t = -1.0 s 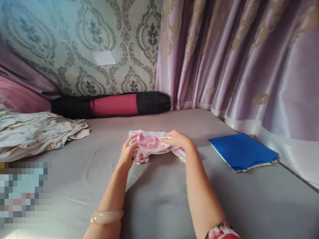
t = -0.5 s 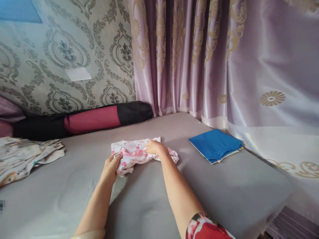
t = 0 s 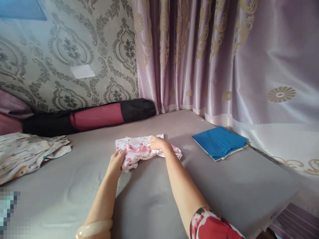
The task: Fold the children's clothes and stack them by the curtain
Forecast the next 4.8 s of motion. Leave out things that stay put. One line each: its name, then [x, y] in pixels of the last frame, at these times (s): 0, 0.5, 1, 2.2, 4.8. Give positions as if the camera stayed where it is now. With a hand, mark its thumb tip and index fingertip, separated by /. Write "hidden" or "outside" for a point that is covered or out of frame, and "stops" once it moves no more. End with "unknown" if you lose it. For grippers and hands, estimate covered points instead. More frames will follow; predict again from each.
pink and white patterned child's long-sleeve shirt: [141, 150] [140, 149] [140, 149] [126, 141] [118, 119]
left hand: [127, 152]/[128, 151] [127, 154]/[128, 150] [127, 154]/[128, 149] [72, 121]/[69, 118] [43, 89]/[57, 85]
right hand: [153, 148]/[150, 148] [153, 148]/[151, 150] [153, 147]/[152, 150] [143, 105]/[145, 111] [150, 74]/[146, 78]

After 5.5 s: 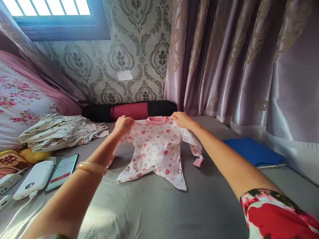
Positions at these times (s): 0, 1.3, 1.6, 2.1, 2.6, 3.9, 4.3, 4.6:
pink and white patterned child's long-sleeve shirt: [156, 147] [152, 142] [152, 146] [156, 154] [155, 154] [158, 149] stops
left hand: [133, 122]/[135, 124] [91, 79]/[97, 80] [121, 101]/[123, 101] [137, 127]/[138, 128] [139, 130]/[140, 130] [166, 133]/[169, 131] [169, 134]/[170, 130] [172, 135]/[171, 130]
right hand: [173, 117]/[171, 119] [206, 64]/[197, 73] [177, 95]/[177, 98] [168, 126]/[167, 127] [164, 126]/[163, 127] [183, 149]/[185, 150] [190, 142]/[191, 143] [196, 133]/[197, 133]

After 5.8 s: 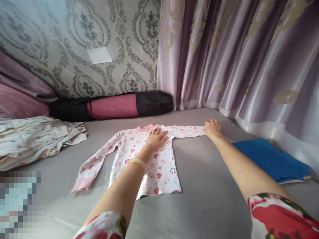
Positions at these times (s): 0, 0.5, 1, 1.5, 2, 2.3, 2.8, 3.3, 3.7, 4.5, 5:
pink and white patterned child's long-sleeve shirt: [148, 160] [146, 159] [146, 159] [146, 159] [146, 159] [146, 159] [145, 159] [141, 159] [145, 159] [142, 160] [142, 160]
left hand: [167, 138]/[167, 132] [167, 138]/[167, 132] [167, 139]/[166, 132] [168, 144]/[164, 139] [163, 178]/[164, 164] [121, 152]/[122, 146] [87, 175]/[79, 178] [67, 149]/[74, 142] [74, 148]/[73, 146] [85, 143]/[82, 138] [104, 141]/[104, 137]
right hand: [207, 127]/[204, 125] [169, 132]/[167, 129] [191, 128]/[190, 125] [180, 128]/[179, 122] [152, 133]/[154, 126] [152, 133]/[154, 126] [135, 135]/[133, 133] [123, 136]/[124, 135] [118, 140]/[121, 133] stops

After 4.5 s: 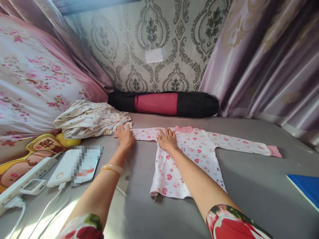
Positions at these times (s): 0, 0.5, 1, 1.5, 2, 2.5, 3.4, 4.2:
left hand: [132, 132]/[130, 126] [145, 134]/[144, 129] [147, 134]/[147, 132] [147, 134]/[146, 131] [147, 135]/[147, 131] [147, 135]/[147, 131] [150, 158]/[145, 161] [153, 184]/[159, 176]
right hand: [159, 135]/[160, 129] [158, 135]/[160, 130] [168, 143]/[168, 135] [174, 133]/[172, 128] [188, 136]/[190, 129] [200, 143]/[199, 136] [218, 174]/[212, 158] [231, 211]/[220, 207]

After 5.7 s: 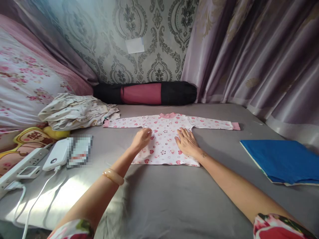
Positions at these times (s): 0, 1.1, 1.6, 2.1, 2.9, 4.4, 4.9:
left hand: [150, 133]/[151, 132] [144, 129]/[144, 128] [147, 128]/[144, 128] [145, 128]/[143, 128] [170, 145]/[171, 138] [160, 121]/[157, 116] [160, 121]/[157, 117]
right hand: [177, 137]/[178, 130] [177, 138]/[178, 131] [176, 138]/[178, 130] [176, 138]/[178, 130] [174, 145]/[171, 135] [172, 123]/[173, 119] [180, 125]/[182, 121]

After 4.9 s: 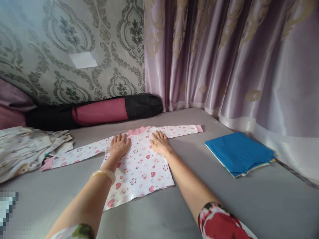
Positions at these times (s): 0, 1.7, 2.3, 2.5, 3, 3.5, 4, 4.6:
pink and white patterned child's long-sleeve shirt: [139, 163] [136, 162] [137, 161] [137, 162] [136, 161] [130, 165] [132, 164] [135, 163]
left hand: [129, 139]/[126, 135] [161, 133]/[163, 133] [166, 136]/[163, 130] [150, 136]/[149, 131] [125, 155]/[125, 151] [114, 150]/[114, 149] stops
right hand: [150, 140]/[152, 134] [192, 120]/[196, 118] [187, 115]/[186, 114] [183, 118]/[182, 116] [166, 118]/[165, 116] [143, 120]/[143, 117] [126, 136]/[126, 132] [119, 140]/[121, 134]

